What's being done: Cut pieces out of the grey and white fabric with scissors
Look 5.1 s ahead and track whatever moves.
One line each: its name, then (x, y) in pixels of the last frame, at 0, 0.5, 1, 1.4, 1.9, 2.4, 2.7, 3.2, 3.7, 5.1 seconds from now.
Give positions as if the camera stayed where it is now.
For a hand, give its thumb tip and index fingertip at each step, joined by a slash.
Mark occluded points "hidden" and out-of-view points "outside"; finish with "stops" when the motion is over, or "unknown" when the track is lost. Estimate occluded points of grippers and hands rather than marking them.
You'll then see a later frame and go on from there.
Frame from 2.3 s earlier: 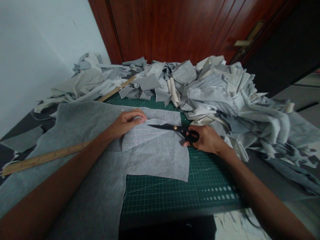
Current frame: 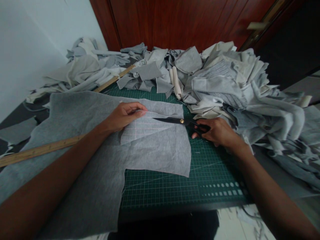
right hand: (197, 133)/(196, 130) (198, 133)/(197, 132) (193, 137)/(198, 132) (190, 138)/(195, 131) (185, 137)/(190, 131) (185, 135)/(191, 130) (186, 134)/(191, 130) (188, 133)/(192, 130) (186, 137)/(190, 133) (187, 140)/(194, 136)

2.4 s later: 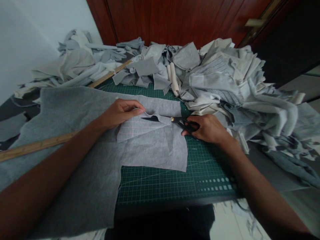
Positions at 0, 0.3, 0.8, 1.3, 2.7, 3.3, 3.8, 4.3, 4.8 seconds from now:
black tailor scissors: (174, 120) (174, 120) (174, 120) (175, 120) (175, 122) (176, 124) (173, 124) (170, 125) (168, 125)
small grey fabric piece with chalk grid: (138, 127) (137, 127) (138, 127) (138, 127) (136, 129) (135, 128) (135, 130) (134, 132) (134, 133)
left hand: (144, 112)/(144, 114) (144, 112)/(144, 113) (144, 113)/(144, 114) (143, 113)/(143, 114) (143, 115)/(141, 115) (142, 113)/(141, 113) (143, 115)/(141, 114) (143, 116)/(140, 118) (143, 118)/(139, 120)
right hand: (182, 132)/(188, 127) (183, 131)/(188, 127) (185, 130)/(189, 127) (183, 134)/(187, 130) (184, 137)/(191, 133) (186, 140)/(193, 135) (182, 140)/(190, 136) (179, 142)/(187, 137) (178, 142)/(187, 138)

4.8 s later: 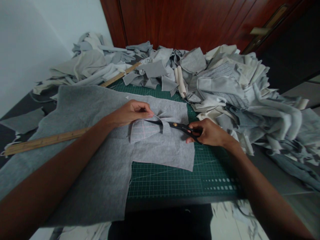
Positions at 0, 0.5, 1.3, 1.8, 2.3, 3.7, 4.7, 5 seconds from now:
black tailor scissors: (175, 125) (173, 125) (173, 126) (173, 124) (175, 123) (182, 120) (182, 127) (177, 126)
narrow grey fabric strip: (164, 123) (164, 124) (164, 124) (164, 124) (164, 124) (166, 117) (162, 124) (156, 124)
left hand: (154, 117)/(149, 118) (154, 118)/(149, 119) (154, 119)/(153, 119) (154, 119)/(153, 120) (154, 119)/(153, 119) (153, 111)/(149, 114) (150, 113)/(145, 116) (152, 115)/(142, 118)
right hand: (185, 141)/(193, 137) (183, 143)/(190, 137) (182, 142)/(190, 137) (183, 139)/(188, 133) (185, 136)/(188, 131) (192, 133)/(198, 131) (193, 144)/(199, 140) (186, 144)/(195, 139)

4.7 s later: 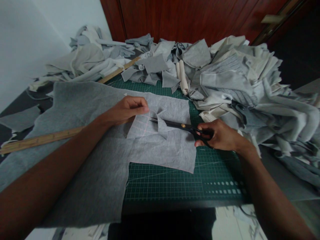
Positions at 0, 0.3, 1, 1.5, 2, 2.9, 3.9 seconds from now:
black tailor scissors: (183, 126) (178, 125) (175, 125) (170, 127) (169, 127) (170, 125) (203, 96)
small grey fabric piece with chalk grid: (143, 127) (142, 129) (142, 130) (141, 131) (141, 131) (141, 131) (150, 127)
narrow grey fabric strip: (161, 123) (155, 123) (155, 125) (153, 128) (153, 128) (152, 127) (148, 102)
left hand: (149, 112)/(143, 114) (151, 114)/(140, 117) (151, 116)/(139, 118) (150, 117)/(139, 120) (150, 117)/(138, 120) (148, 114)/(138, 119) (147, 98)/(138, 108)
right hand: (194, 144)/(201, 140) (187, 144)/(197, 139) (184, 147)/(195, 140) (179, 149)/(189, 142) (178, 150)/(189, 143) (181, 143)/(188, 140) (222, 118)/(201, 125)

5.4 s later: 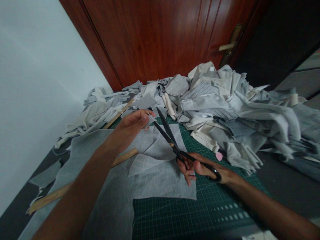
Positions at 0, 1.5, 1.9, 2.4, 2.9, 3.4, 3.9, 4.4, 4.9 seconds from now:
black tailor scissors: (173, 146) (172, 144) (175, 139) (185, 128) (179, 131) (187, 125) (188, 125) (208, 115) (202, 117)
small grey fabric piece with chalk grid: (151, 159) (151, 159) (151, 159) (151, 159) (151, 159) (157, 168) (155, 162) (153, 120) (163, 160)
narrow grey fabric strip: (153, 119) (162, 127) (159, 124) (154, 124) stops
left hand: (151, 115)/(155, 120) (166, 125)/(155, 131) (161, 123)/(153, 127) (147, 126)/(142, 129) (139, 126)/(140, 128) (150, 183)/(153, 165) (158, 151)/(161, 137) (147, 143)/(147, 138) (156, 159)/(159, 144)
right hand: (198, 165)/(186, 173) (190, 171)/(191, 172) (196, 170)/(189, 168) (199, 154)/(195, 159) (182, 163)/(188, 159) (192, 148)/(186, 151) (192, 150)/(186, 149) (199, 135)/(198, 136) (193, 137)/(194, 139)

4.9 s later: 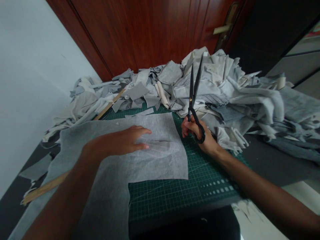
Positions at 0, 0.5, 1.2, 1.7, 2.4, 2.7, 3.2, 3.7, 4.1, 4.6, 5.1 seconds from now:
black tailor scissors: (191, 102) (188, 103) (183, 106) (176, 114) (171, 120) (173, 117) (177, 115) (172, 117) (173, 115) (172, 114) (180, 109)
small grey fabric piece with chalk grid: (156, 147) (161, 156) (141, 142) (144, 119) (148, 119) (147, 130) (145, 121) (138, 124) (135, 124) (136, 123) (143, 150)
left hand: (148, 147)/(151, 133) (153, 160)/(161, 154) (147, 132)/(149, 127) (142, 115)/(145, 109) (142, 115)/(144, 107) (144, 115)/(150, 111) (138, 114)/(137, 103) (133, 116)/(132, 104) (126, 112)/(118, 98) (132, 116)/(126, 114) (133, 145)/(134, 147)
right hand: (183, 123)/(185, 125) (182, 124)/(184, 127) (179, 128)/(181, 129) (178, 139)/(175, 135) (177, 137)/(180, 131) (176, 135)/(181, 130) (173, 132)/(178, 133) (174, 138)/(179, 133) (179, 134)/(182, 128) (180, 133)/(181, 125) (184, 129)/(187, 123)

